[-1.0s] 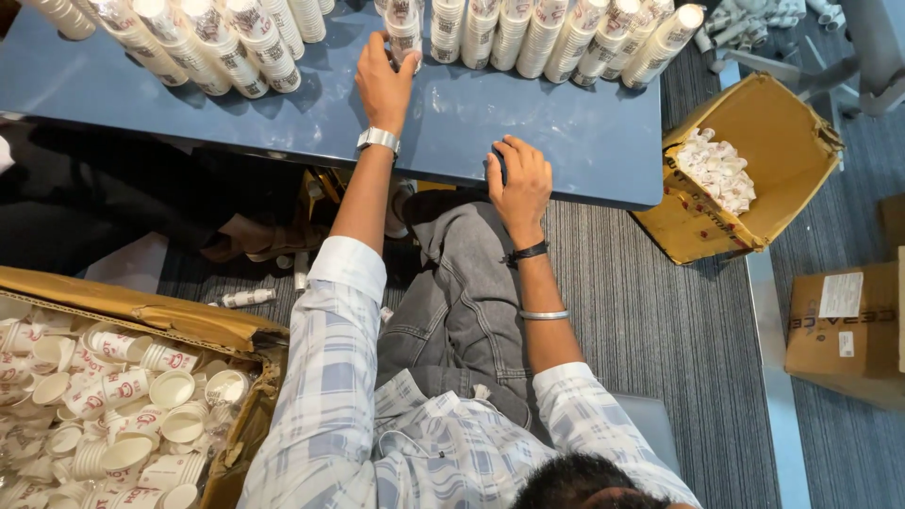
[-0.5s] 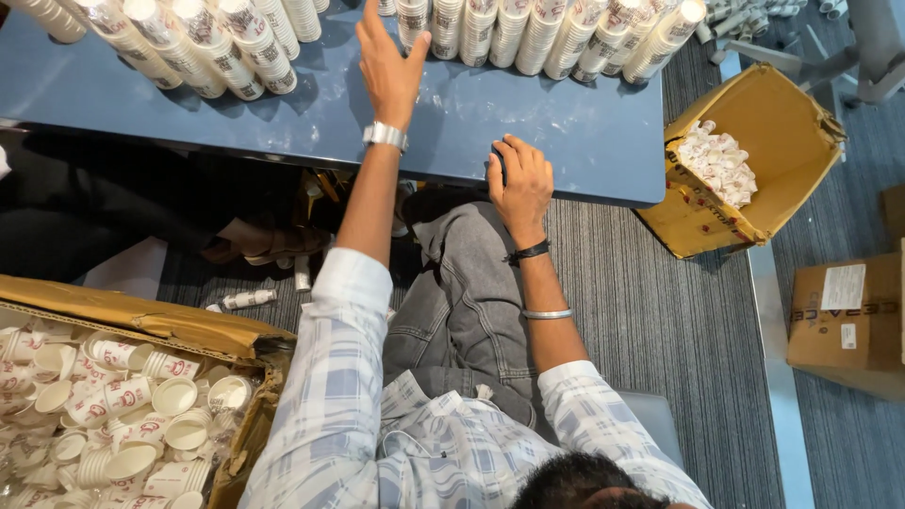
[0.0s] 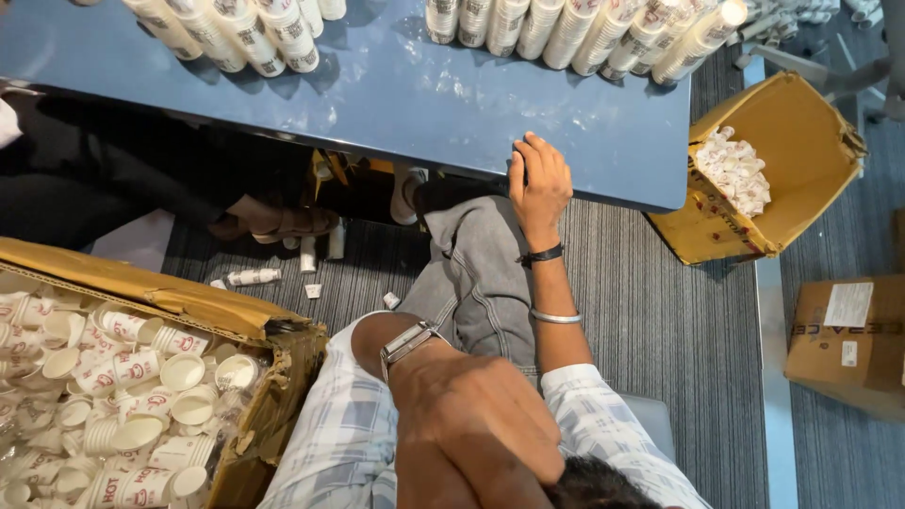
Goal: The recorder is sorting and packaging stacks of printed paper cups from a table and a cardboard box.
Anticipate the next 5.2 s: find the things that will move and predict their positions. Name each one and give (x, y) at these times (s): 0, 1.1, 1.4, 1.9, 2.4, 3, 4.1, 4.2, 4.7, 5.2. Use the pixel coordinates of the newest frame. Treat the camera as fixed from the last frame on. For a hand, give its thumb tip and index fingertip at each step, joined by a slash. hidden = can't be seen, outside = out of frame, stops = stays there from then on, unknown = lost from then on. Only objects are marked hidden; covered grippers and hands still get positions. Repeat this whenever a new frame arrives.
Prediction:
stack of nested printed paper cups: hidden hidden hidden hidden hidden (200, 429) (125, 428) (88, 441) (138, 283) (504, 98)
short stack of printed paper cups: hidden hidden hidden hidden hidden (152, 427) (71, 414) (28, 429) (68, 220) (488, 54)
left hand: outside/(502, 501) (117, 448)/(57, 403) (125, 494)/(73, 458) (168, 494)/(158, 440) (45, 486)/outside (175, 444)/(156, 407) (106, 415)/(72, 396) (69, 428)/(32, 412) (127, 251)/(84, 214) (504, 63)/(492, 39)
right hand: (518, 154)/(521, 142) (495, 150)/(492, 141) (495, 146)/(494, 138) (496, 147)/(493, 137) (497, 150)/(494, 146) (497, 148)/(494, 141) (501, 139)/(497, 133) (504, 137)/(498, 131) (531, 149)/(530, 148) (498, 116)/(514, 77)

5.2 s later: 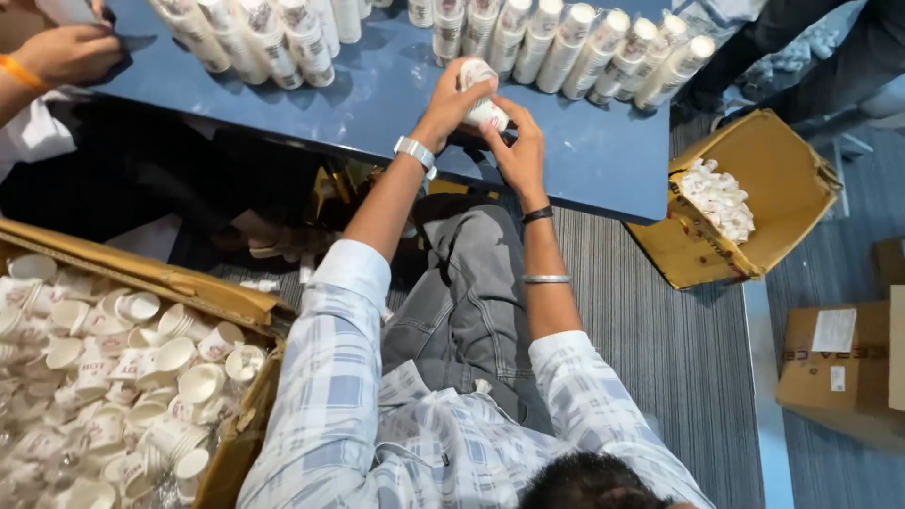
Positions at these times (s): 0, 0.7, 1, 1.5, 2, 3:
stack of nested printed paper cups: (488, 116) (499, 119) (526, 106) (529, 110) (507, 124) (501, 130)
short stack of printed paper cups: (475, 78) (456, 67) (480, 118) (496, 125) hidden hidden
left hand: (488, 86)/(480, 66) (460, 74)/(462, 61) (483, 95)/(483, 60) (518, 115)/(516, 101) (523, 149)/(518, 99) (521, 144)/(514, 119)
right hand: (480, 130)/(495, 97) (498, 139)/(510, 97) (521, 124)/(563, 81) (528, 122)/(562, 100) (532, 134)/(532, 125) (532, 147)/(533, 130)

